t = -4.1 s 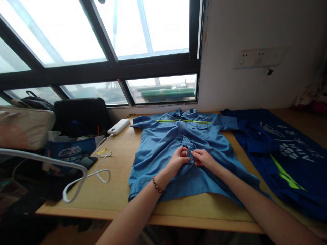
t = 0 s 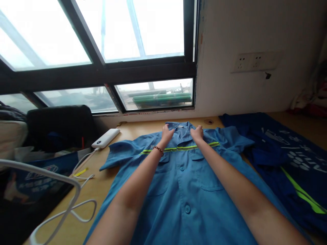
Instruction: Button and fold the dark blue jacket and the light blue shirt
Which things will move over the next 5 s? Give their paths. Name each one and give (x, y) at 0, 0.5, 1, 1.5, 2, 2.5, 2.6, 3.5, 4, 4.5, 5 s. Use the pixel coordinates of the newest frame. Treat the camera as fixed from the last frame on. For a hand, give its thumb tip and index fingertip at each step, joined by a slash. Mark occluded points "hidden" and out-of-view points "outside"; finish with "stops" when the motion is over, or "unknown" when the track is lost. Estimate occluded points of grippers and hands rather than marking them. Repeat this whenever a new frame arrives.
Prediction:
left hand: (175, 130)/(172, 124) (191, 129)/(191, 130) unknown
right hand: (193, 129)/(197, 126) (198, 141)/(195, 140) (196, 141)/(194, 140) (196, 142)/(193, 142) (195, 141)/(192, 141) (195, 141)/(192, 142) (194, 141)/(192, 142) (197, 140)/(194, 140) (243, 140)/(249, 138) (242, 124)/(242, 121) (207, 139)/(207, 136)

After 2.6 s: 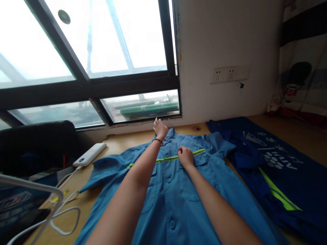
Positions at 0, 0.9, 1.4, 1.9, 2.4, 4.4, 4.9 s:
left hand: (168, 126)/(166, 120) (175, 160)/(174, 152) (175, 159)/(172, 152) (174, 159)/(171, 153) (172, 158)/(171, 153) unknown
right hand: (181, 151)/(179, 151) (183, 150)/(180, 150) (225, 145)/(231, 143) (221, 131)/(221, 128) (193, 148)/(193, 144) (186, 153)/(187, 147) (187, 152)/(187, 147)

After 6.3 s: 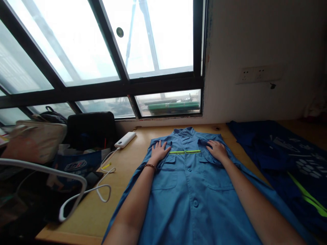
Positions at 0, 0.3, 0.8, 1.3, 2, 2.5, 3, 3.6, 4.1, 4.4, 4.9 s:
light blue shirt: (191, 178) (191, 178) (191, 175) (195, 166) (200, 188) (208, 199) (206, 204) (207, 204) (204, 196) stops
left hand: (171, 147)/(166, 142) (163, 142)/(158, 138) unknown
right hand: (207, 146)/(207, 143) (209, 142)/(211, 140) (218, 133)/(219, 130) (228, 102)/(229, 101) (268, 197)/(248, 171) (308, 224)/(275, 193) outside/(277, 236) outside/(277, 235) (240, 233)/(222, 209) (224, 208)/(216, 213) (225, 226)/(230, 242)

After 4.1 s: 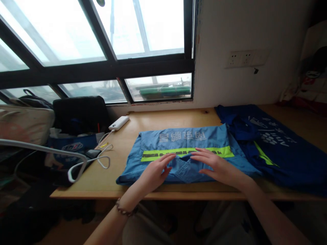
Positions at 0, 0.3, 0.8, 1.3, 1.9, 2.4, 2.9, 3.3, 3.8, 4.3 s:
left hand: (165, 171)/(173, 158) (177, 165)/(183, 163) (177, 174)/(174, 177) (168, 177)/(165, 163) (167, 174)/(166, 169) (165, 167)/(163, 166) (157, 166)/(151, 168) (164, 163)/(160, 155) (192, 178)/(194, 170) (187, 176)/(188, 162)
right hand: (207, 174)/(196, 161) (199, 163)/(192, 165) (198, 172)/(201, 181) (207, 179)/(209, 168) (216, 163)/(213, 162) (211, 161)/(210, 163) (214, 155)/(214, 159) (209, 159)/(208, 149) (195, 151)/(196, 153) (197, 147)/(199, 145)

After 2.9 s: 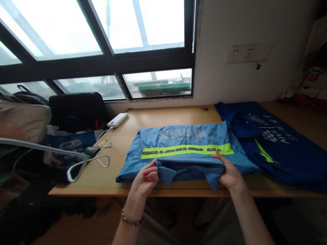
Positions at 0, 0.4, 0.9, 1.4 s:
left hand: (156, 163)/(150, 165) (164, 161)/(159, 152) (192, 175)/(193, 167) (187, 174)/(188, 160)
right hand: (215, 152)/(214, 156) (209, 156)/(209, 146) (194, 148)/(196, 150) (197, 144)/(199, 141)

